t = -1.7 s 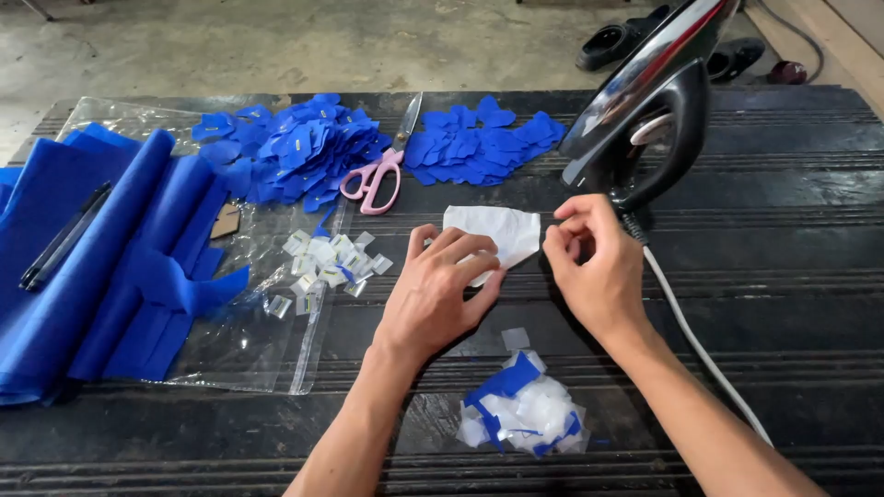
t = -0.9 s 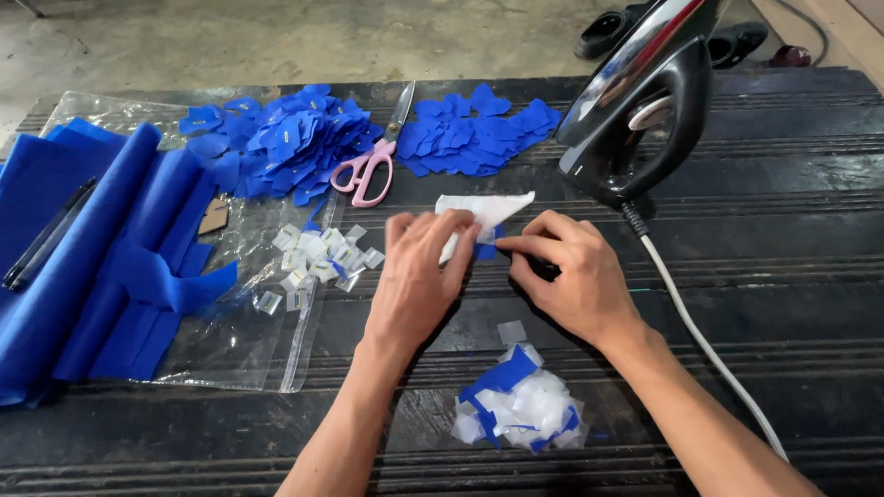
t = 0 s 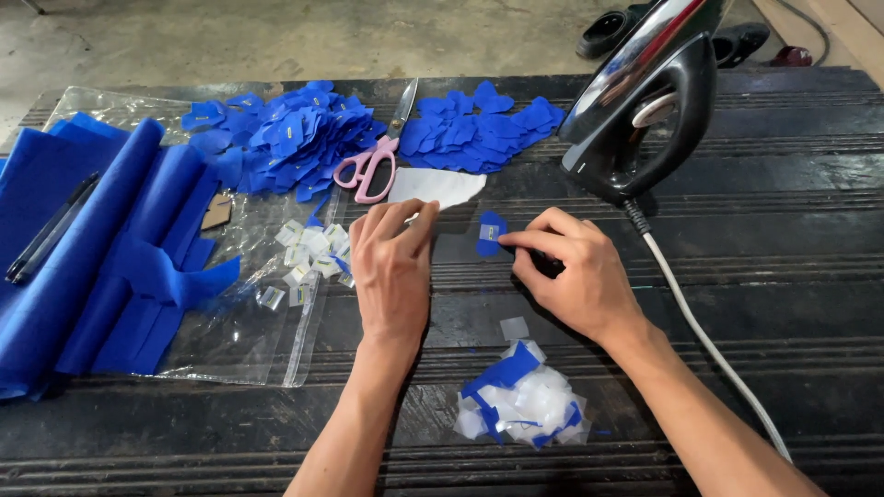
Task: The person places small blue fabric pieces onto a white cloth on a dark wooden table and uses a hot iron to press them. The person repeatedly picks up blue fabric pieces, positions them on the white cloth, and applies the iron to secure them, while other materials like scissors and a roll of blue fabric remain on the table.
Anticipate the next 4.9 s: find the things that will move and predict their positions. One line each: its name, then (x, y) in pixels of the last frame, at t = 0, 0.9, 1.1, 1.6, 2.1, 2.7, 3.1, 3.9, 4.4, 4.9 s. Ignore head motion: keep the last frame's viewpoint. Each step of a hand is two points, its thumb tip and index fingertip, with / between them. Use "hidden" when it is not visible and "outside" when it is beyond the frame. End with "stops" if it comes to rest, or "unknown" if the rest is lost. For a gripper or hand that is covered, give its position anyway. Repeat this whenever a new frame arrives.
white cloth square: (435, 188) (416, 171) (424, 181) (427, 193) stops
clear label film square: (489, 232) (489, 232) (489, 232) (489, 232) (489, 232) (489, 232) (489, 232) (499, 233) (503, 236) (538, 278)
left hand: (430, 222)/(437, 206) (407, 215)/(410, 204) (413, 214)/(414, 206) (409, 231)/(391, 200) (419, 239)/(422, 250) (434, 237)/(433, 221) (493, 247)/(501, 204) (492, 253)/(495, 196) (493, 252)/(496, 197) (490, 246)/(496, 216)
right hand: (517, 249)/(503, 241) (515, 247)/(499, 242) (516, 248)/(500, 243) (517, 249)/(501, 242) (516, 249)/(501, 244) (517, 244)/(507, 240) (507, 241)/(512, 244) (500, 242)/(509, 225) (507, 237)/(514, 235) (504, 291)/(521, 288)

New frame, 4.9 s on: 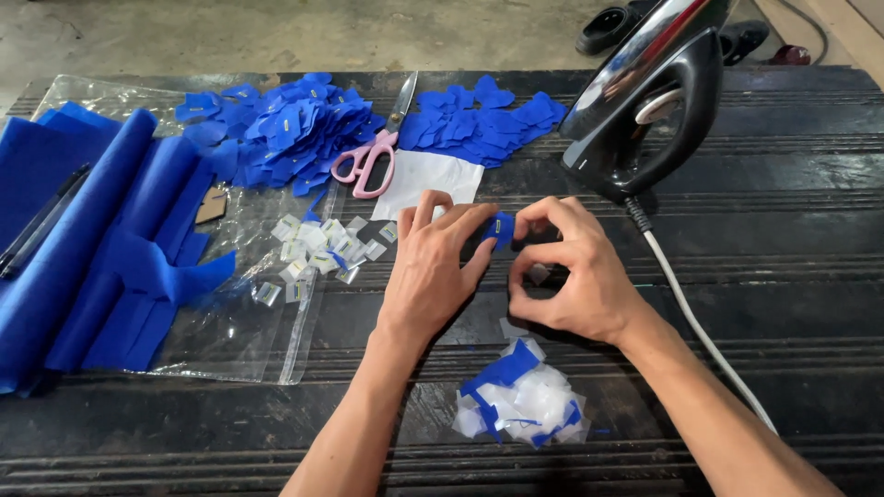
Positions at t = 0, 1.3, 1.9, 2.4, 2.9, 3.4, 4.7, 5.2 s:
left hand: (490, 241)/(496, 210) (488, 237)/(494, 203) (490, 244)/(506, 203) (505, 252)/(492, 169) (487, 239)/(482, 165) (492, 243)/(488, 175) (502, 240)/(498, 209) (498, 234)/(489, 231)
right hand: (504, 286)/(521, 283) (498, 353)/(505, 237) (501, 231)/(512, 194) (514, 233)/(523, 193) (510, 226)/(516, 215) (504, 240)/(509, 237) (511, 226)/(509, 231) (508, 227)/(511, 233)

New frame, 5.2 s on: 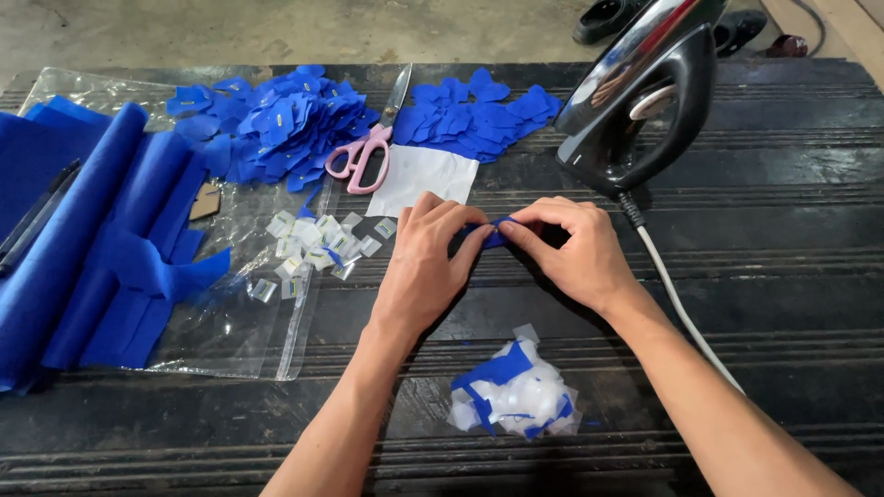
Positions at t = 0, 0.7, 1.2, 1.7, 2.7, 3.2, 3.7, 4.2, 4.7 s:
small blue fabric piece: (497, 231) (499, 231) (401, 158) hidden hidden hidden hidden hidden hidden
small blue fabric piece: hidden hidden hidden hidden hidden (490, 163) (485, 238) stops
left hand: (495, 231)/(486, 228) (487, 225)/(488, 226) (388, 170)/(390, 169) (288, 141)/(277, 144) (459, 212)/(463, 200) (459, 214)/(464, 200) (452, 224)/(464, 207) (448, 221)/(457, 202) (403, 225)/(390, 214)
right hand: (504, 224)/(507, 230) (512, 212)/(507, 227) (508, 211)/(510, 217) (509, 215)/(510, 218) (491, 195)/(477, 161) (502, 206)/(491, 179) (504, 230)/(495, 218) (492, 242)/(496, 230) (496, 236)/(496, 220)

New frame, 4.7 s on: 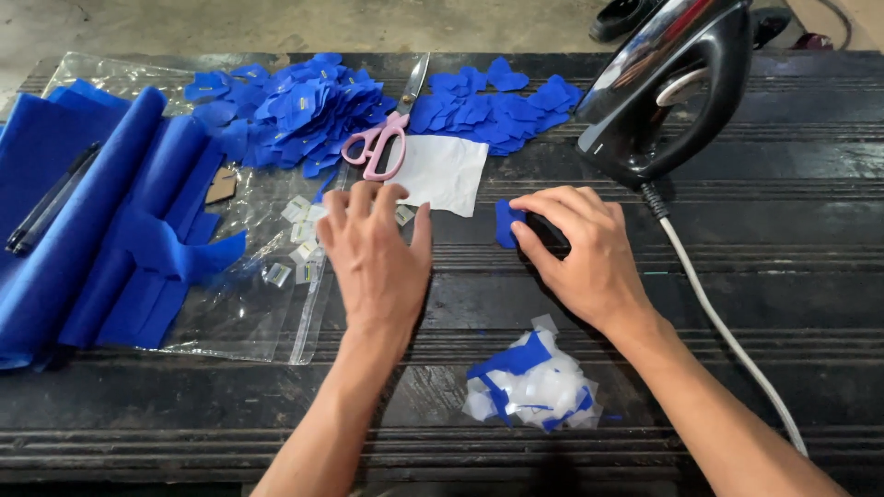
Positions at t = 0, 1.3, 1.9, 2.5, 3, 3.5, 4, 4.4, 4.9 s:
clear label film square: hidden (508, 202) (515, 207) (515, 211) (512, 215) (515, 215) (510, 218) stops
left hand: (418, 211)/(405, 200) (504, 204)/(510, 195) (511, 209)/(511, 197) (509, 217)/(515, 200) (502, 211)/(507, 211) (497, 221)/(511, 180) (500, 243)/(499, 171) (495, 239)/(495, 171) (500, 250)/(495, 178)
right hand: (513, 223)/(513, 207) (507, 230)/(511, 201) (512, 230)/(528, 196) (510, 213)/(522, 206) (505, 222)/(514, 216) (506, 226)/(518, 191) (510, 228)/(519, 178) stops

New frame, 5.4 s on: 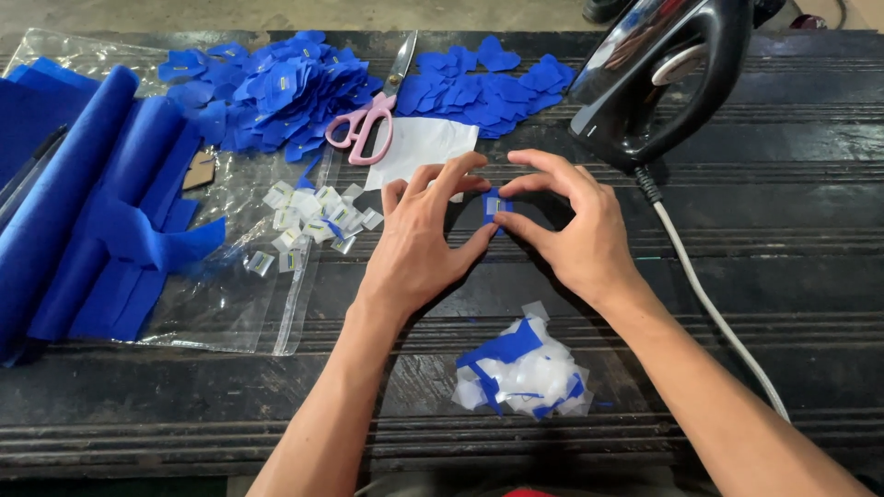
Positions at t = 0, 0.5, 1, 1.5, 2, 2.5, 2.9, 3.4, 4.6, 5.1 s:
black and chrome iron: (664, 66) (664, 66) (664, 66) (664, 66) (664, 66) (664, 66) (664, 66) (642, 13) (639, 210) (641, 209)
left hand: (490, 234)/(485, 159) (490, 233)/(485, 158) (490, 234)/(485, 159) (489, 234)/(486, 157) (489, 236)/(486, 159) (489, 234)/(486, 157) (491, 229)/(488, 166) (493, 227)/(487, 178) (493, 225)/(483, 187) (490, 229)/(483, 189)
right hand: (494, 215)/(505, 157) (495, 214)/(500, 158) (494, 215)/(501, 159) (496, 216)/(500, 159) (495, 215)/(501, 162) (547, 164)/(565, 145) (670, 98)/(727, 112) (670, 13)/(693, 19) (616, 129)/(649, 184) (624, 128)/(650, 167)

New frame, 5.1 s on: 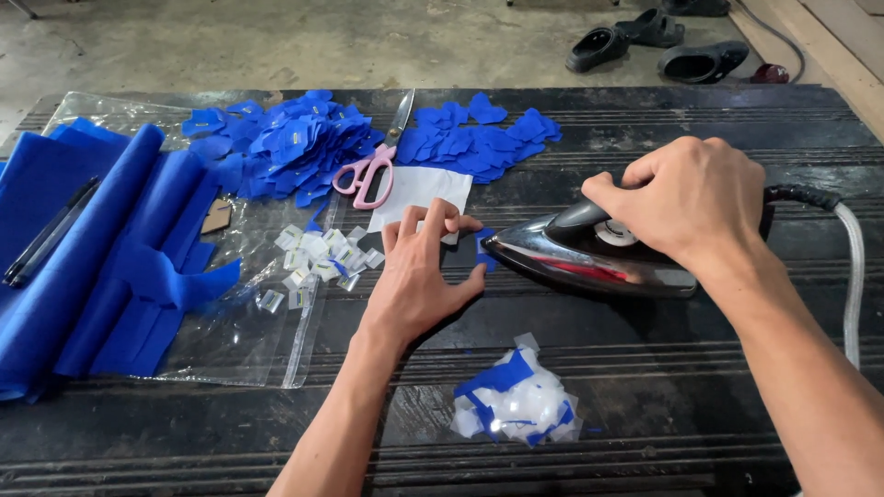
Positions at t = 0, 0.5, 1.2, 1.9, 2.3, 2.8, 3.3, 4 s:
black and chrome iron: (619, 246) (619, 244) (620, 242) (629, 227) (652, 121) (650, 107) (638, 117) (637, 120)
left hand: (482, 266)/(475, 231) (480, 269)/(466, 234) (482, 269)/(472, 234) (480, 270)/(470, 232) (478, 268)/(470, 230) (478, 271)/(472, 222) (473, 259)/(463, 217) (485, 260)/(475, 230)
right hand: (597, 177)/(622, 210) (592, 175)/(621, 213) (597, 176)/(619, 203) (620, 155)/(647, 185) (725, 70)/(701, 123) (724, 111)/(693, 129) (708, 126)/(682, 140) (710, 157)/(706, 171)

